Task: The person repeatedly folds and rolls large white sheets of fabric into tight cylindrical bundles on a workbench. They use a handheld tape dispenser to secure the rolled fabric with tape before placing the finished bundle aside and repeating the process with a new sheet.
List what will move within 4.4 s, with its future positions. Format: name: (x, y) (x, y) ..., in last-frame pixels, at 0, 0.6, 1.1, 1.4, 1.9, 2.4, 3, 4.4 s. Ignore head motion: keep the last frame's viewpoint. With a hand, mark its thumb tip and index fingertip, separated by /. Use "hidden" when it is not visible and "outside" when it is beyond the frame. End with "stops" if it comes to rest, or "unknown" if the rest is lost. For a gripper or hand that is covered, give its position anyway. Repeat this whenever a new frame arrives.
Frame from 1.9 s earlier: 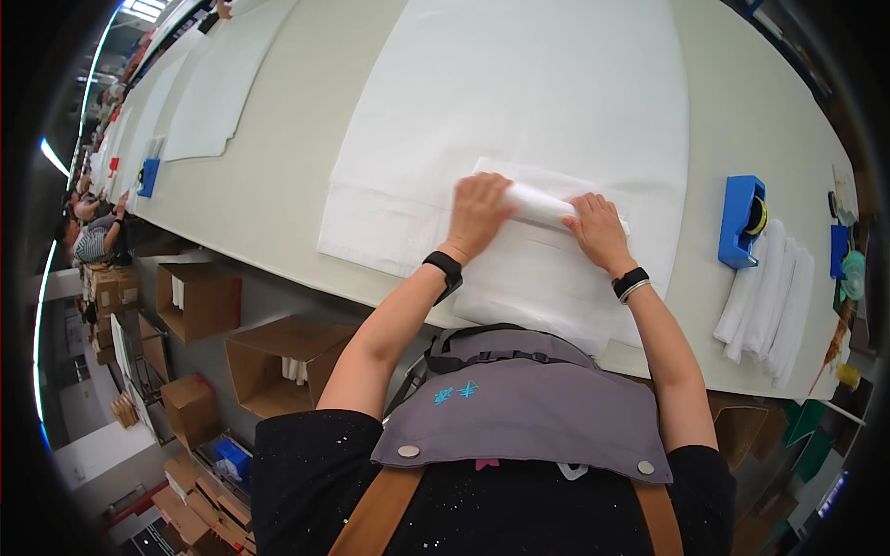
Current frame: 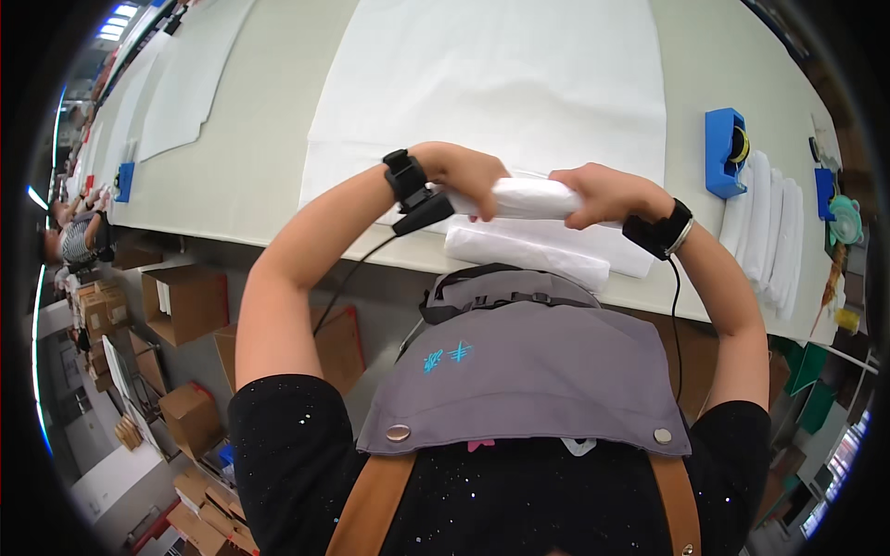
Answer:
white rolled sheet bundle: (528, 199) (538, 241) (553, 257) (538, 206) (529, 189) (535, 193) (540, 196) (525, 178)
left hand: (482, 215)/(494, 208) (526, 272)/(532, 245) (530, 294)/(542, 273) (531, 249)/(529, 239) (537, 226)/(533, 215) (542, 242)/(536, 224) (545, 240)/(539, 231) (542, 225)/(539, 197)
right hand: (574, 224)/(552, 199) (593, 264)/(578, 241) (628, 265)/(612, 238) (690, 221)/(687, 218) (742, 188)/(739, 184) (716, 161)/(712, 171) (717, 183)/(727, 184) (546, 190)/(566, 179)

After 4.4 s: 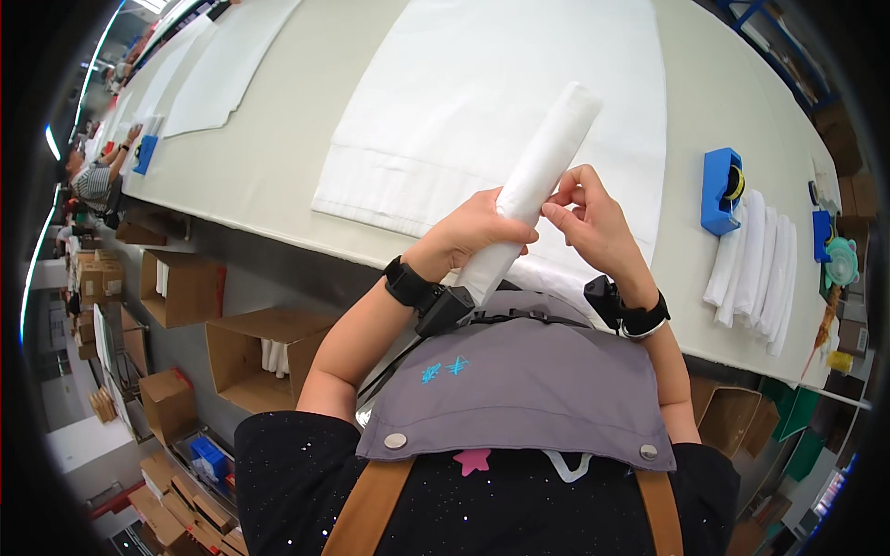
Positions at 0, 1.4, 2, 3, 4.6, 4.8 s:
white rolled sheet bundle: (528, 192) (548, 265) (775, 311) (775, 311) (803, 299) (803, 299)
large thin white sheet: (494, 90) (494, 90) (494, 90) (494, 90) (516, 91) (519, 99)
left hand: (540, 235)/(540, 213) (473, 240)/(489, 228) (496, 199)/(491, 195) (486, 238)/(484, 229) (500, 180)/(505, 169) (501, 170)/(501, 169)
right hand: (547, 204)/(565, 196) (602, 309)/(599, 270) (758, 327)/(779, 330) (770, 337)/(776, 324) (516, 147)/(532, 151) (518, 153)/(531, 157)

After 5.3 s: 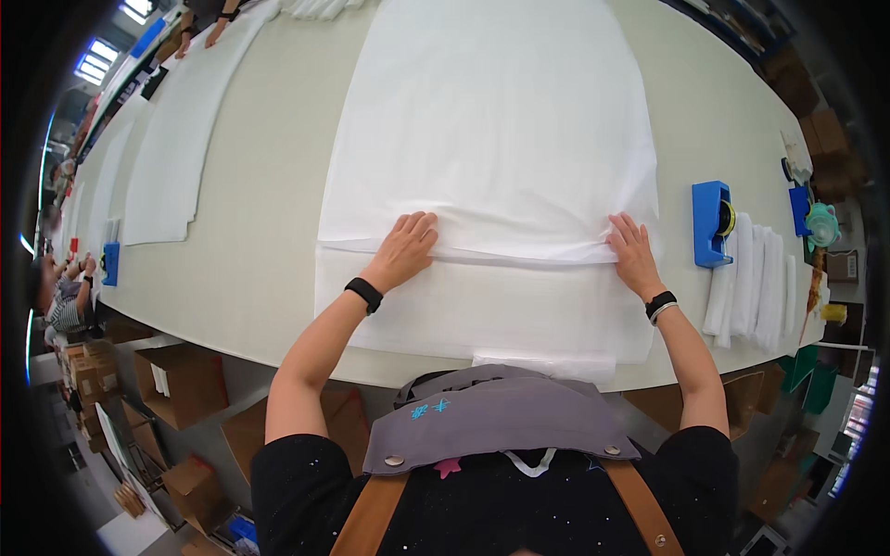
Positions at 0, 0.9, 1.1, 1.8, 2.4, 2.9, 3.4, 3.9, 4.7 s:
large thin white sheet: (494, 146) (494, 146) (494, 137) (512, 129) (509, 157) (500, 270) (509, 262) (504, 273) (502, 253)
left hand: (425, 252)/(429, 236) (374, 201)/(385, 184) (372, 169)/(381, 145) (389, 127)/(390, 124) (384, 146)/(394, 130) (359, 263)/(372, 239) (372, 275)/(381, 254) (376, 313)/(381, 296) (398, 252)/(383, 260)
right hand: (621, 245)/(612, 238) (636, 202)/(624, 187) (636, 168)/(623, 157) (636, 167)/(633, 159) (641, 182)/(636, 164) (641, 291)/(636, 264) (651, 290)/(647, 272) (649, 295)/(647, 281) (475, 310)/(477, 243)

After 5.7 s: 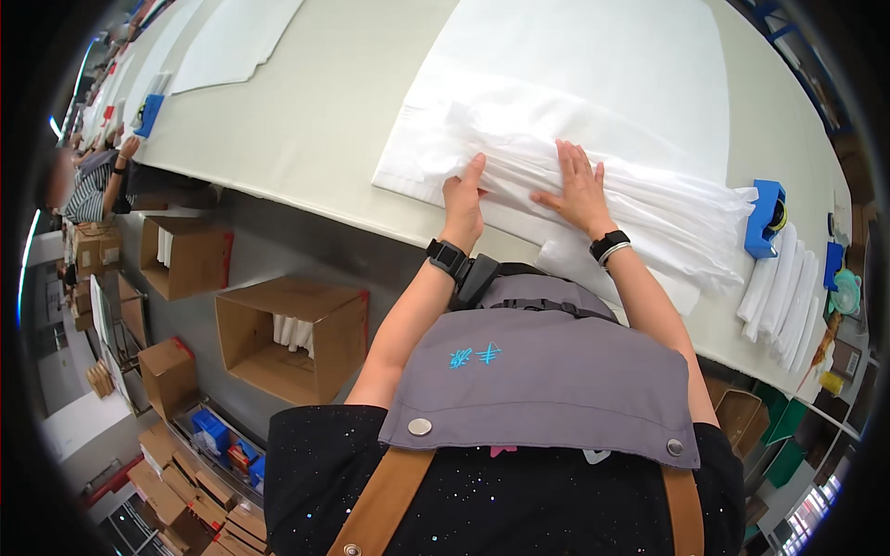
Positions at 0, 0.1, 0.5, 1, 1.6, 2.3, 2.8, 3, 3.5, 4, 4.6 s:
large thin white sheet: (584, 202) (590, 206) (602, 212) (629, 210) (629, 208) (625, 229) (643, 218) (639, 224) (642, 237) (651, 233) (653, 248)
left hand: (478, 157)/(481, 165) (476, 157)/(479, 159) (522, 173)/(520, 158) (583, 212)/(618, 202) (587, 214)/(615, 196) (541, 239)/(538, 210) (594, 253)/(623, 201) (593, 254)/(624, 204) (611, 262)/(646, 218) (638, 259)/(657, 216) (634, 275)/(657, 232)
right hand: (531, 198)/(560, 143) (534, 206)/(563, 151) (529, 214)/(552, 168) (641, 238)/(635, 225) (578, 128)/(580, 103) (591, 238)/(603, 187) (655, 201)/(668, 171) (658, 215)/(665, 194) (648, 256)/(666, 219) (669, 239)/(676, 219) (699, 258)/(704, 237)

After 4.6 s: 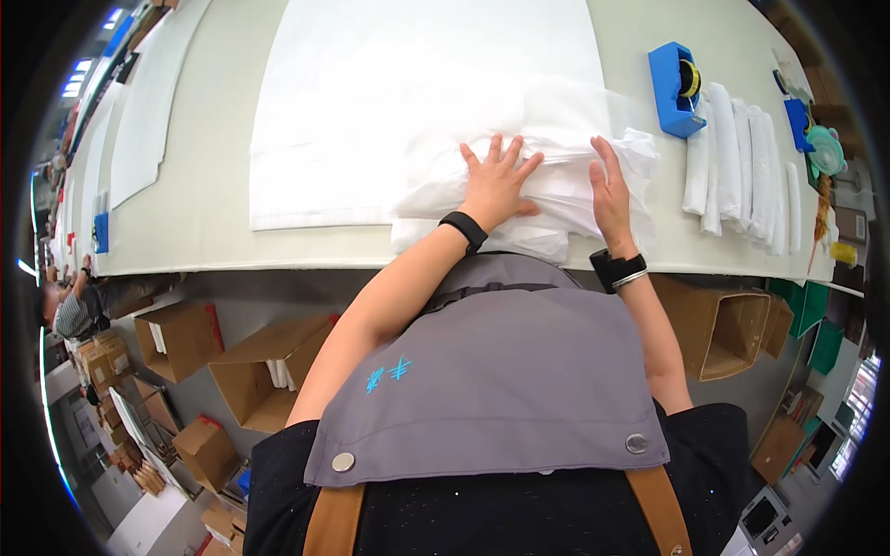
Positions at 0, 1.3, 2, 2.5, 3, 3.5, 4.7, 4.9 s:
large thin white sheet: (540, 174) (513, 153) (479, 149) (485, 160) (496, 162) (485, 152) (488, 141) (488, 139)
left hand: (533, 210)/(541, 155) (534, 205)/(535, 156) (537, 213)/(529, 159) (486, 214)/(521, 170) (493, 180)/(512, 164) (497, 172)/(507, 144) (505, 173)/(511, 136) (509, 162)/(505, 139)
right hand: (594, 162)/(598, 138) (560, 189)/(586, 148) (498, 166)/(506, 132) (500, 175)/(503, 137) (563, 219)/(554, 158) (525, 177)/(501, 162) (526, 130)/(526, 129) (512, 164)/(513, 132)

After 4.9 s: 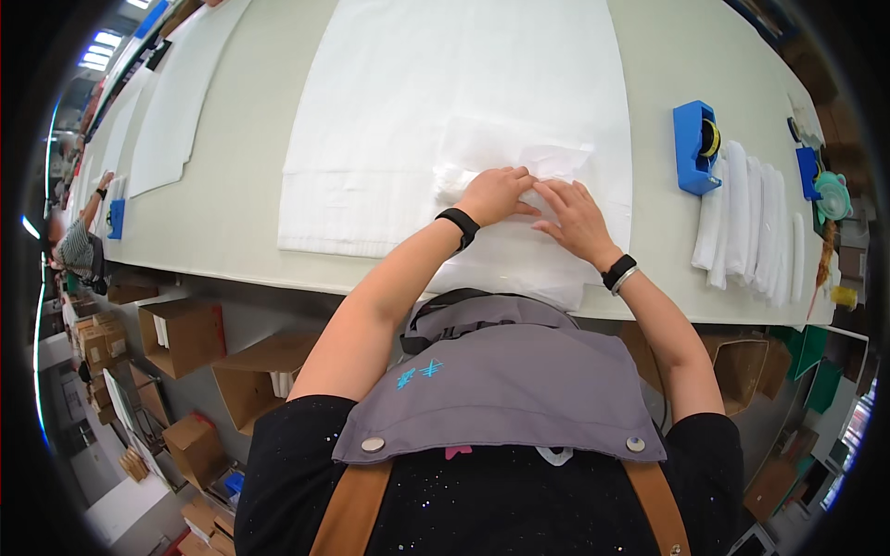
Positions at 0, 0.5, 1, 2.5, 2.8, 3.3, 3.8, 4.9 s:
large thin white sheet: (517, 188) (508, 180) (513, 174) (511, 163) (512, 168) (514, 167) (511, 143) (548, 174)
left hand: (535, 211)/(532, 187) (472, 148)/(463, 156) (538, 193)/(523, 172) (487, 138)/(475, 129) (528, 184)/(532, 154) (530, 182)/(532, 152) (530, 166)/(521, 141) (504, 156)/(516, 118)
right hand: (539, 215)/(542, 185) (542, 177)/(546, 183) (529, 196)/(539, 173) (544, 163)/(549, 162) (594, 145)/(580, 145) (581, 143)/(583, 132) (536, 134)/(536, 122) (574, 207)/(561, 195)

